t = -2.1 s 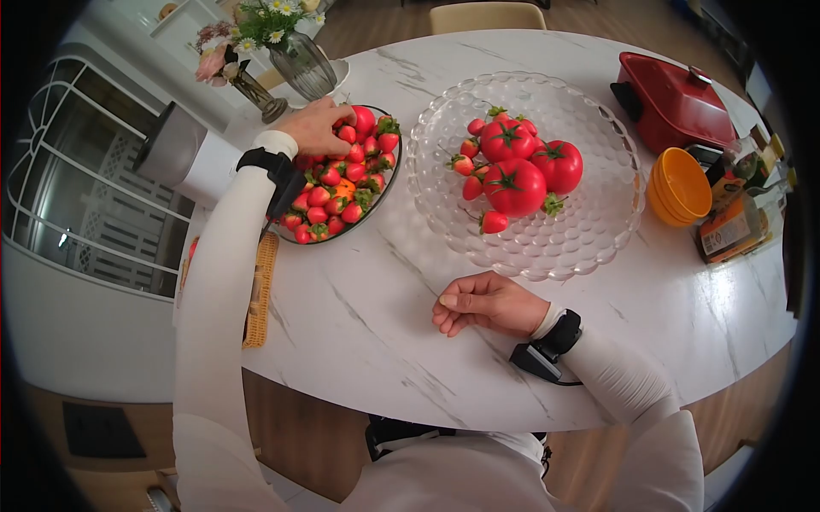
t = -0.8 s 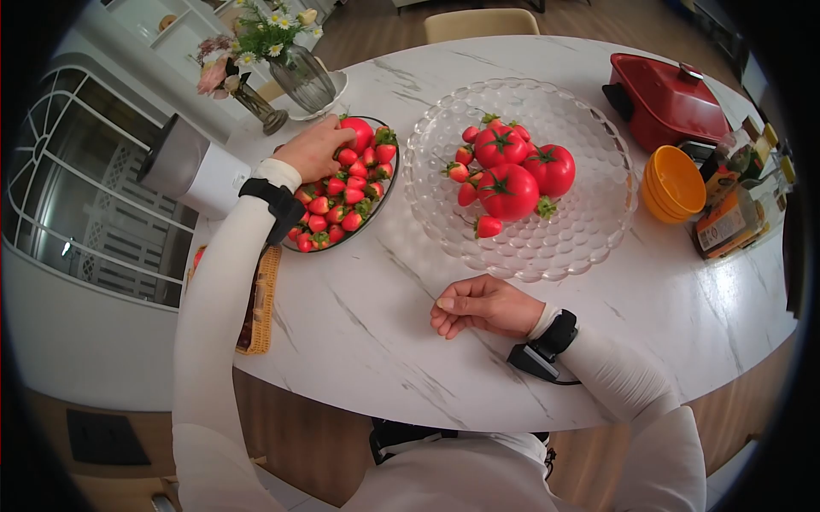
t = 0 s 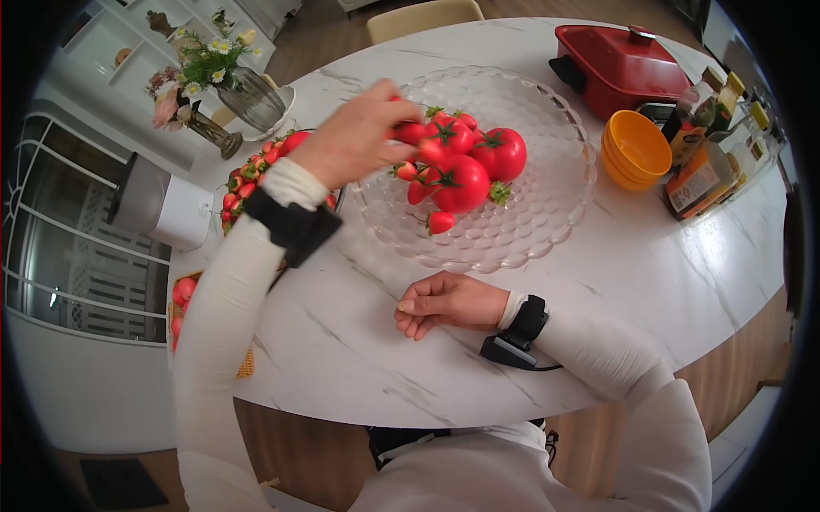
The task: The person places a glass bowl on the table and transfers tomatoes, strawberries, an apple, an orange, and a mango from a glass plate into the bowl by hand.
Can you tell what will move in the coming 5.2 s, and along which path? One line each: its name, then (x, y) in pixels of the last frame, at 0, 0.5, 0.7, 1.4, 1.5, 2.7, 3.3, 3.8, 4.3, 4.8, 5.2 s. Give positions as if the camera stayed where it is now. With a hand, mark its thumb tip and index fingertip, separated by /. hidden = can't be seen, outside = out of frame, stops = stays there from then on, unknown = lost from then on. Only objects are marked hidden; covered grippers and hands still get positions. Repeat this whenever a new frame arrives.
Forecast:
red tomato: (296, 142) (296, 142) (296, 142) (296, 142) (296, 142) (296, 142) (305, 147) (284, 134) (342, 100) (496, 100) (504, 107)
handful of strawberries: (416, 141) (515, 189) (507, 196) (518, 208) (520, 210) (499, 207) stops
left hand: (407, 147)/(416, 124) (499, 190)/(516, 179) (477, 208)/(504, 193) (517, 211)/(533, 189) (514, 207)/(531, 183) (271, 178)/(248, 162) (309, 167)/(307, 126) (291, 155)/(281, 114) (351, 110)/(339, 80) (495, 122)/(494, 80) (481, 127)/(510, 84)

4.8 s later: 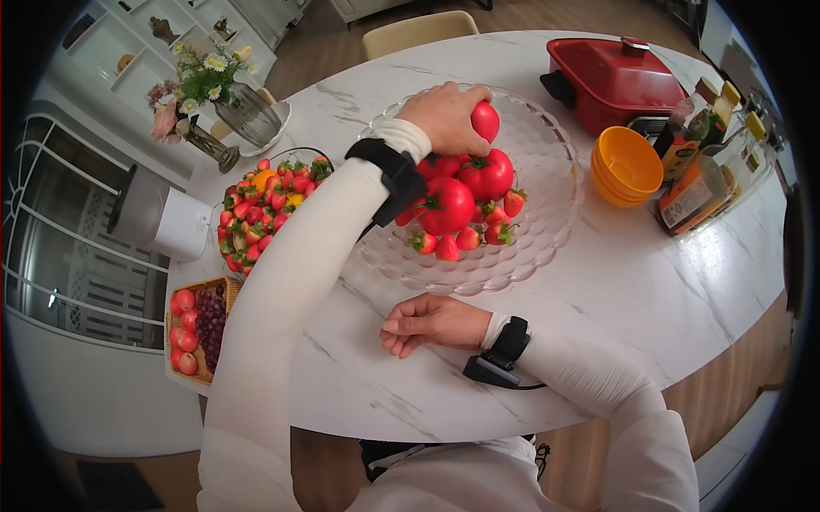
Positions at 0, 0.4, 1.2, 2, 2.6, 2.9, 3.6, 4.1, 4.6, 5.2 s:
handful of strawberries: hidden hidden (324, 182) (326, 176) (321, 175) (294, 158) (516, 120) (509, 109) (507, 105) (461, 117)
left hand: (480, 144)/(481, 101) (467, 149)/(496, 104) (322, 205)/(328, 164) (326, 192)/(318, 173) (323, 196)/(319, 181) (304, 176)/(301, 163) (525, 152)/(522, 144) (520, 138)/(508, 125) (520, 129)/(508, 110) (462, 141)/(461, 103)

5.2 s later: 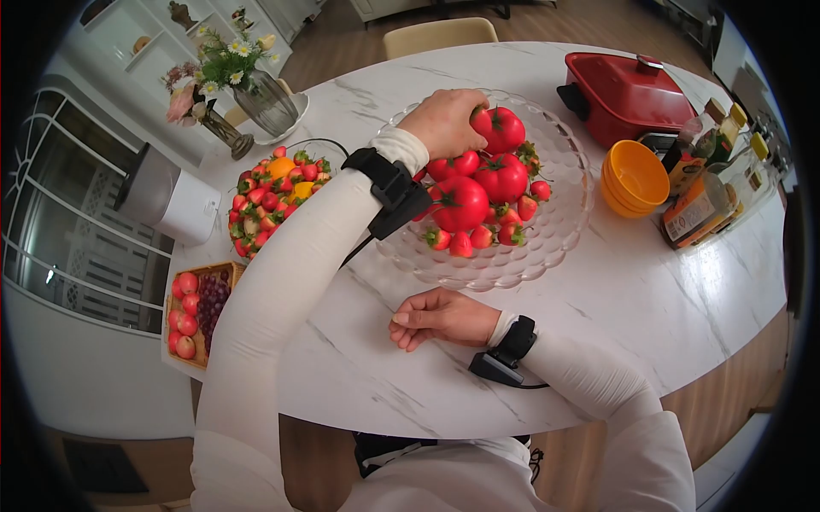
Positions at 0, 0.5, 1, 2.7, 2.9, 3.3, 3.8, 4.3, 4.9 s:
handful of strawberries: (480, 120) (476, 157) stops
handful of strawberries: hidden hidden hidden (271, 179) (267, 177) (267, 146) (393, 131) (400, 188) (407, 185)
left hand: (482, 142)/(483, 106) (471, 138)/(454, 115) (372, 114)/(362, 109) (278, 189)/(272, 166) (271, 189)/(268, 167) (271, 156)/(268, 137) (390, 133)/(379, 116) (375, 152)/(363, 113) (269, 166)/(252, 155)

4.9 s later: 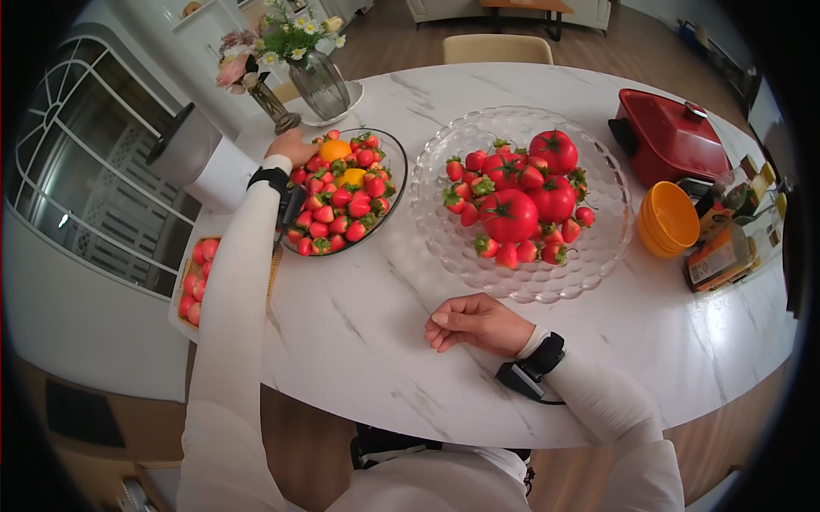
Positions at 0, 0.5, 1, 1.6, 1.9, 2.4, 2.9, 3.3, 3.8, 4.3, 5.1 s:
dark red apple: (305, 159) (306, 157) (306, 158) (294, 143) (351, 103) (517, 116) (507, 133) (491, 135) stops
orange: (334, 151) (334, 151) (334, 151) (334, 151) (334, 151) (334, 151) (334, 151) (334, 151) (334, 151) (337, 151) (375, 119)
left hand: (320, 147)/(302, 133) (312, 165)/(297, 145) (315, 166)/(299, 159) (308, 142)/(284, 130) (362, 103)/(336, 90) (514, 136)/(515, 101) (498, 138)/(517, 117) (481, 139)/(497, 110) (333, 147)/(310, 132) (346, 155)/(320, 144) (382, 134)/(359, 101)

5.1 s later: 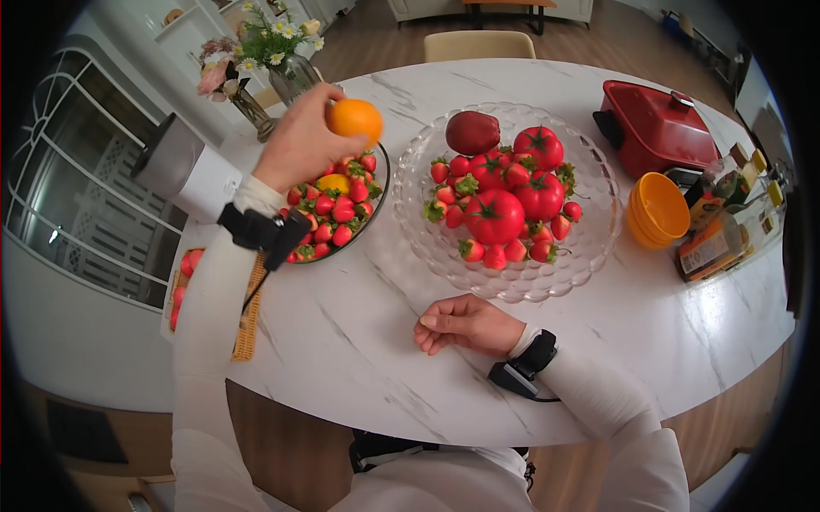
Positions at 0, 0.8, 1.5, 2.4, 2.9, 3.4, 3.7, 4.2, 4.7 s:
orange: (354, 123) (446, 219) stops
handful of strawberries: hidden hidden (297, 233) (299, 225) (292, 207) (272, 162) (353, 115) (456, 123) (477, 199)
left hand: (362, 138)/(337, 106) (348, 193)/(342, 162) (323, 259)/(291, 202) (313, 230)/(311, 206) (303, 214)/(300, 190) (283, 163)/(278, 144) (360, 111)/(360, 96) (462, 118)/(463, 102) (480, 223)/(493, 187)

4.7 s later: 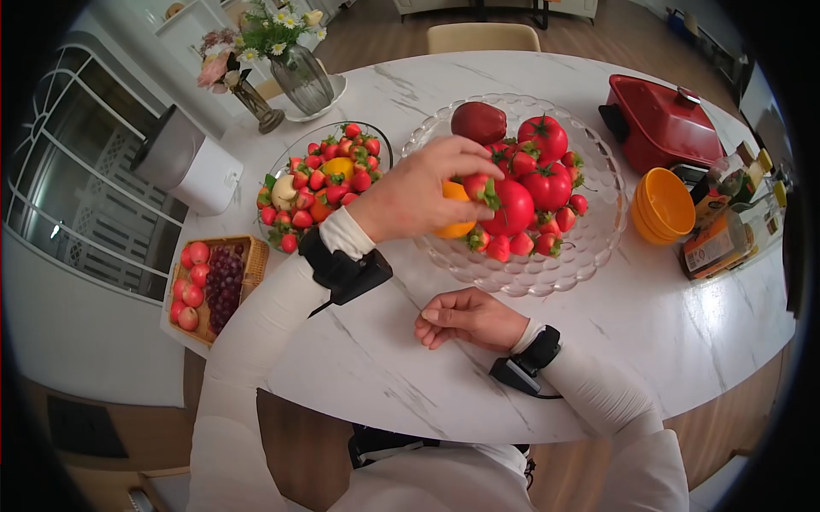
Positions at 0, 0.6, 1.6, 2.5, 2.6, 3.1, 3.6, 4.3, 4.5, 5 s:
handful of strawberries: (482, 189) (539, 247) stops
handful of strawberries: hidden (299, 214) (295, 224) (289, 219) (284, 214) (337, 114) (422, 110) (519, 70) stops
left hand: (485, 214)/(498, 177) (319, 204)/(294, 167) (306, 222)/(299, 205) (300, 214)/(294, 197) (296, 208)/(289, 191) (360, 112)/(354, 100) (446, 107)/(429, 95) (539, 59)/(528, 66) (526, 61)/(519, 66) (521, 83)/(517, 78)

